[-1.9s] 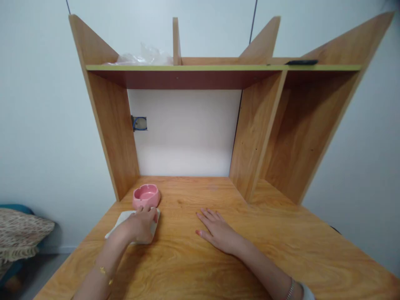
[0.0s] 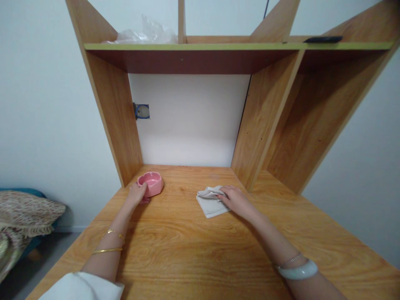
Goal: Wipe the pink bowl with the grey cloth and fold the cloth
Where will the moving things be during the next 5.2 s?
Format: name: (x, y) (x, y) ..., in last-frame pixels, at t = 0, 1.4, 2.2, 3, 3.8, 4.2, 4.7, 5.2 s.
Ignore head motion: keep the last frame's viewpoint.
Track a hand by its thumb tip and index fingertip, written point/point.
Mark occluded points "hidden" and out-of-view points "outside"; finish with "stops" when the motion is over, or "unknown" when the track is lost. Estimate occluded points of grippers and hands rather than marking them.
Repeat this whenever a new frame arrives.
pink bowl: (151, 183) (196, 204) (201, 207) (198, 194) (199, 203) (201, 191) (200, 201) (197, 204)
grey cloth: (212, 202) (205, 201) (214, 203) (213, 209) (216, 214) (211, 214) stops
left hand: (148, 182)/(145, 181) (198, 200)/(195, 187) (204, 210)/(206, 189) (204, 209)/(189, 181) (198, 210)/(193, 184) (205, 209)/(188, 181) (200, 214)/(192, 186) (195, 209)/(191, 185)
right hand: (218, 195)/(217, 198) (205, 202)/(210, 188) (209, 194)/(211, 175) (207, 194)/(215, 179) (210, 199)/(210, 179) (209, 196)/(210, 183) (209, 196)/(219, 177) (205, 199)/(213, 178)

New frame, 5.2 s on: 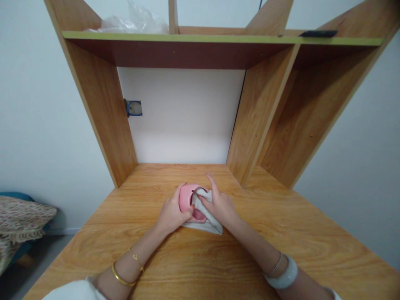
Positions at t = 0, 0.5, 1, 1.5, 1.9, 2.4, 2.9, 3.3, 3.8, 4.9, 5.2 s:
pink bowl: (193, 203) (197, 205) (197, 192) (196, 202) (197, 205) (194, 196) (195, 205) (195, 192) (195, 205) (193, 200) (193, 208)
grey cloth: (208, 214) (213, 216) (208, 215) (210, 217) (209, 222) (206, 220) (208, 225) (203, 222) (206, 227) (203, 228) (203, 235)
left hand: (191, 208)/(186, 184) (194, 216)/(189, 184) (197, 205)/(183, 180) (197, 213)/(188, 186) (194, 211)/(187, 185) (196, 207)/(183, 182) (194, 211)/(186, 181) (201, 211)/(183, 180) (194, 214)/(188, 184) (196, 211)/(186, 184) (192, 213)/(187, 183)
right hand: (200, 198)/(208, 176) (205, 195)/(210, 172) (211, 192)/(214, 173) (206, 195)/(214, 175) (208, 198)/(208, 176) (206, 197)/(208, 179) (208, 198)/(208, 177) (207, 194)/(205, 181) (207, 196)/(210, 175) stops

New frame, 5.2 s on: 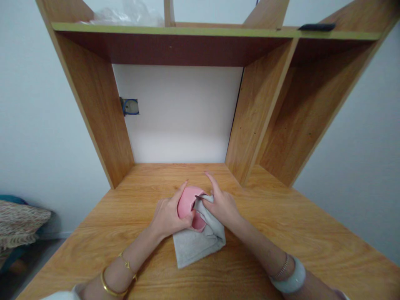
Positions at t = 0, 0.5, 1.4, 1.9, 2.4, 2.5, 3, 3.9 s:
pink bowl: (192, 208) (192, 197) (187, 198) (178, 188) (187, 193) (189, 194) (200, 192) (223, 185)
left hand: (191, 213)/(186, 183) (191, 202)/(176, 177) (187, 195)/(179, 186) (172, 186)/(174, 192) (181, 191)/(182, 192) (184, 193)/(186, 190) (187, 193)/(189, 189) (190, 205)/(193, 203)
right hand: (204, 198)/(207, 174) (208, 196)/(207, 177) (204, 191)/(210, 173) (191, 205)/(192, 189) (203, 190)/(201, 181) (202, 190)/(201, 182) (213, 191)/(208, 179) (234, 181)/(231, 177)

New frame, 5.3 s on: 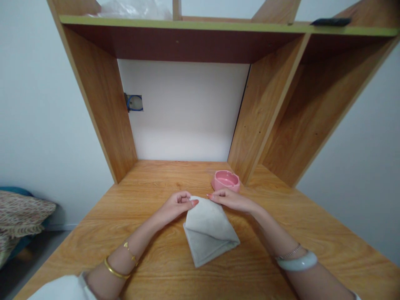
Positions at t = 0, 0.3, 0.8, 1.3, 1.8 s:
grey cloth: (209, 228) (212, 231) (216, 233) (229, 219) (239, 210)
left hand: (199, 203)/(194, 205) (201, 211)/(193, 213) (201, 225)/(194, 220) (189, 201)/(191, 197) (182, 202)/(185, 196)
right hand: (208, 198)/(217, 208) (211, 203)/(224, 208) (221, 217)/(219, 212) (237, 210)/(245, 207) (245, 200)/(248, 196)

